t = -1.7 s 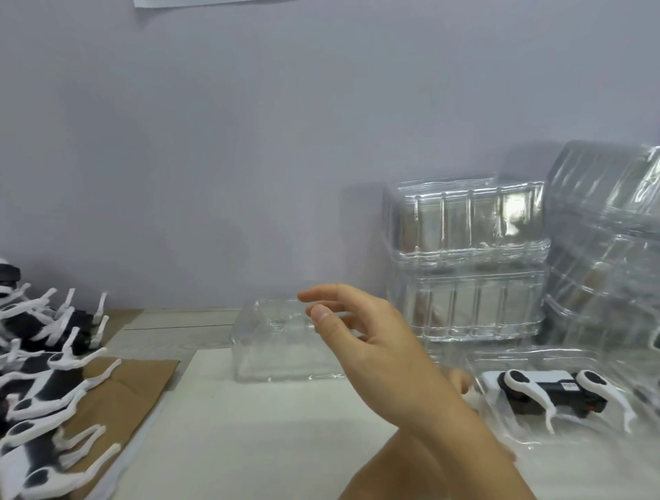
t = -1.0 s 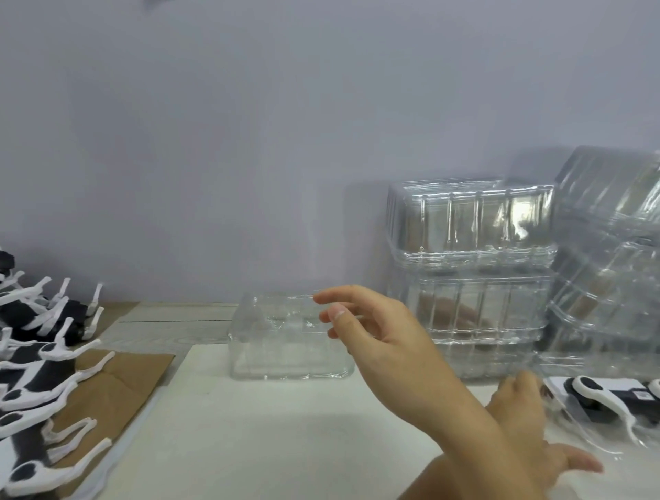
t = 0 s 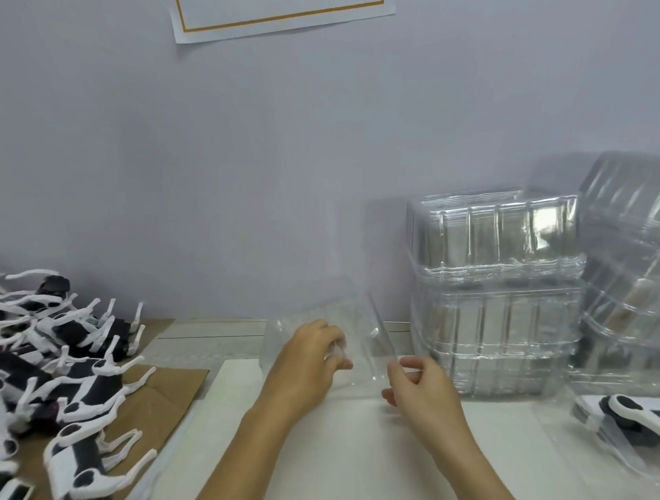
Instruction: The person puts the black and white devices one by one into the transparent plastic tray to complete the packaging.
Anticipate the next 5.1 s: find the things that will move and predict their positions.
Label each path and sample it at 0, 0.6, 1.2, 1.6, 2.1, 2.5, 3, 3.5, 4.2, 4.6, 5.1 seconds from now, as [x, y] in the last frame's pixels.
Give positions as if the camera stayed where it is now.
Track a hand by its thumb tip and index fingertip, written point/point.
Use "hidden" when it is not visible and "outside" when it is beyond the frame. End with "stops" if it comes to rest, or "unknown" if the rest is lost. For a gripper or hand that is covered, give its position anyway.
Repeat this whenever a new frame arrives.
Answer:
clear plastic tray: [328, 340] [339, 333] [331, 336] [280, 286] [293, 298] [343, 330] [349, 431] [358, 437] [358, 455] stops
clear plastic tray: [328, 347] [339, 340] [334, 347] [327, 357] [297, 361] stops
black and white robot dog: [95, 393] [95, 393] [95, 393] [95, 393] [95, 393] [95, 393] [95, 393] [95, 393] [92, 390] [133, 394] [218, 306]
left hand: [350, 355]/[344, 348] [332, 328]/[332, 326] [317, 319]/[320, 322] [262, 288]/[268, 280] [334, 331]/[332, 313] [328, 308]/[324, 303] [301, 367]/[313, 356] [325, 388]/[324, 375] [134, 378]/[122, 348] [153, 350]/[153, 338] [186, 295]/[196, 271]
right hand: [389, 363]/[394, 360] [379, 341]/[354, 346] [379, 344]/[363, 350] [395, 360]/[378, 373] [393, 297]/[384, 291] [379, 335]/[395, 311] [404, 394]/[406, 356] [391, 376]/[384, 366] [391, 365]/[378, 365] [389, 371]/[375, 368] [395, 360]/[379, 359]

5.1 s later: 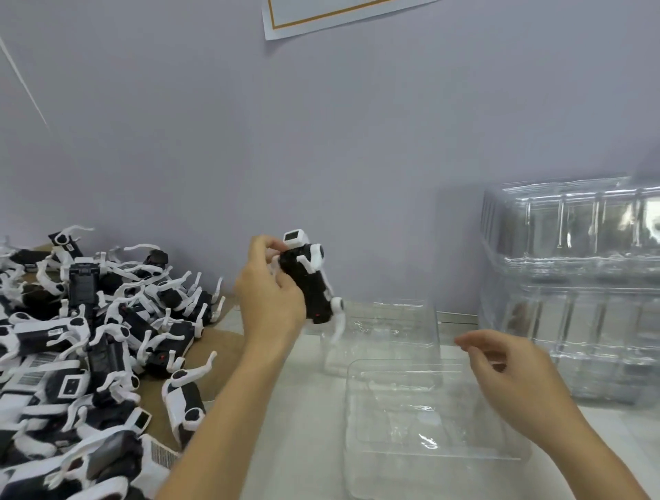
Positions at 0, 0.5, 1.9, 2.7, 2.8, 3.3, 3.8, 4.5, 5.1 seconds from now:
clear plastic tray: [433, 425] [433, 425] [433, 440] [436, 439] [437, 440] [433, 436] [433, 437] [433, 439] [438, 432]
black and white robot dog: [307, 280] [398, 310] [404, 358] [410, 389] [410, 391] [408, 392] [411, 393] [414, 398] [421, 399]
left hand: [273, 270]/[283, 249] [368, 315]/[354, 272] [362, 363]/[385, 371] [368, 360]/[391, 367] stops
right hand: [466, 349]/[450, 346] [413, 327]/[409, 301] [416, 370]/[407, 356] [435, 390]/[421, 377] [437, 393]/[426, 386] [425, 393]/[410, 375] [429, 389]/[414, 361] [433, 404]/[416, 369] [459, 383]/[466, 385]

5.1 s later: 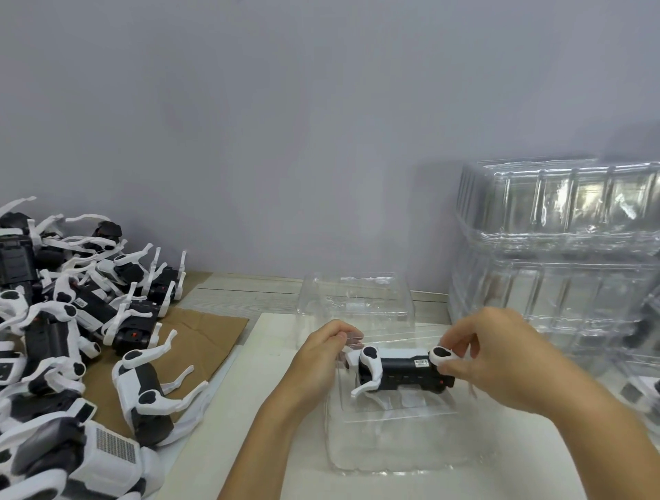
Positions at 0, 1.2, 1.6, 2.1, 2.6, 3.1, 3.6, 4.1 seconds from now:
clear plastic tray: [410, 404] [411, 401] [415, 399] [416, 400] [416, 399] [423, 392] [414, 392] [422, 389]
black and white robot dog: [400, 370] [390, 370] [405, 368] [405, 369] [406, 369] [416, 369] [407, 374] [412, 367]
left hand: [337, 334]/[362, 339] [343, 332]/[367, 336] [343, 331]/[367, 337] [344, 333]/[367, 338] [384, 344]/[369, 333] [394, 343]/[385, 317] [397, 357]/[392, 310] [415, 451]/[418, 305]
right hand: [432, 357]/[438, 359] [356, 386]/[362, 356] [423, 332]/[421, 328] [426, 343]/[431, 345] [427, 346]/[425, 330] [438, 333]/[433, 312] [432, 336]/[429, 333] [438, 330]/[432, 326]

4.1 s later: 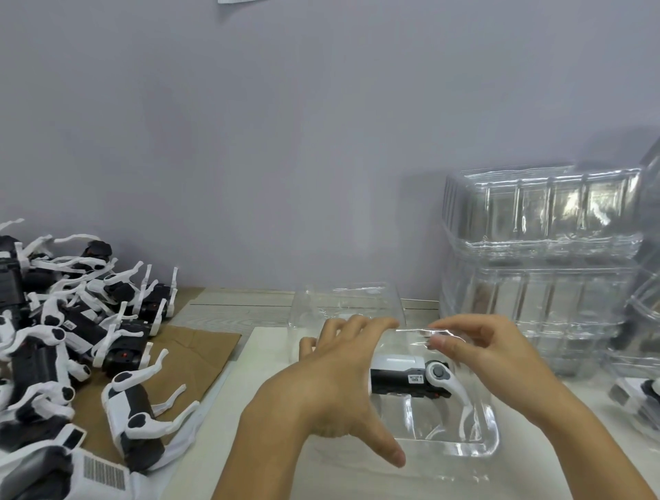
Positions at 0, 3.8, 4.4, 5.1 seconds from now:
clear plastic tray: [412, 400] [350, 298] [328, 277] [448, 414]
black and white robot dog: [402, 378] [367, 306] [344, 267] [443, 390]
left hand: [407, 464]/[406, 316] [317, 293]/[350, 279] [298, 253]/[342, 260] [495, 470]/[452, 360]
right hand: [427, 340]/[421, 336] [396, 288]/[396, 233] [398, 300]/[391, 269] [456, 271]/[434, 261]

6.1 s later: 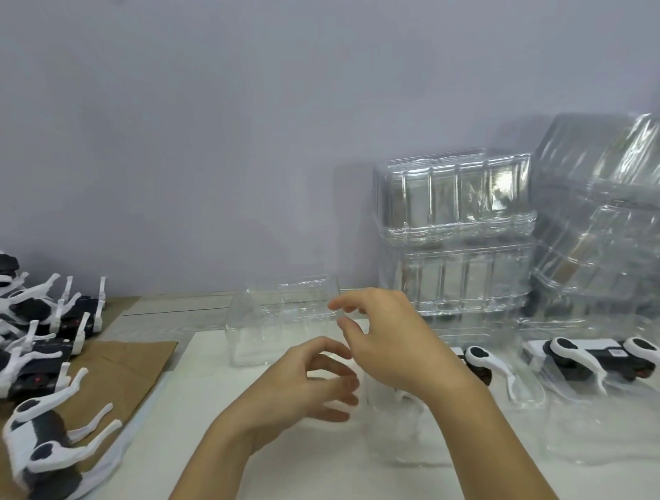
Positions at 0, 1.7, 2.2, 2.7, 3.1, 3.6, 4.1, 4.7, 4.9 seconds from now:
clear plastic tray: [454, 397] hidden [576, 375] stops
black and white robot dog: [454, 369] hidden [568, 366] stops
clear plastic tray: hidden hidden [458, 192] [463, 191] [463, 187] [472, 179] [466, 201] [475, 124] [406, 62]
stack of clear plastic trays: [455, 199] [455, 199] [455, 199] [455, 199] [460, 196] [468, 190] [463, 211] [461, 214] [462, 208]
right hand: [340, 313]/[325, 300] [365, 297]/[348, 287] [422, 264]/[401, 251] [429, 259]/[436, 222] [432, 250]/[441, 221] [451, 233]/[452, 239] [458, 240]/[458, 252] [457, 246]/[455, 248] [458, 243]/[461, 253]

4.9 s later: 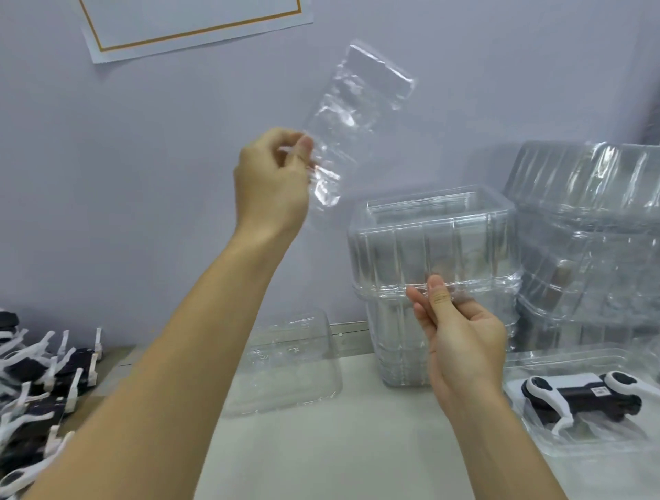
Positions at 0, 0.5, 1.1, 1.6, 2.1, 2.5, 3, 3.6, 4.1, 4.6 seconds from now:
black and white robot dog: outside outside outside outside outside outside [68, 487] [178, 382] [241, 359] [262, 361]
clear plastic tray: [351, 124] [229, 326] [220, 488] [254, 464] [275, 470] [234, 489] stops
stack of clear plastic trays: [433, 245] [428, 239] [410, 244] stops
left hand: [304, 136]/[313, 145] [218, 356]/[230, 348] [257, 456]/[261, 439] [239, 395]/[225, 373] [236, 384]/[241, 375] [52, 455]/[21, 446] [97, 463]/[69, 413] [199, 358]/[172, 316] [227, 330]/[235, 325] [260, 386]/[238, 315]
right hand: [433, 280]/[435, 291] [434, 260]/[421, 312] [374, 301]/[390, 345] [336, 395]/[340, 368] [360, 400]/[350, 364] [381, 376]/[353, 363] [381, 375]/[353, 361] [280, 368]/[254, 344] [237, 365]/[239, 345] [307, 318]/[290, 329]

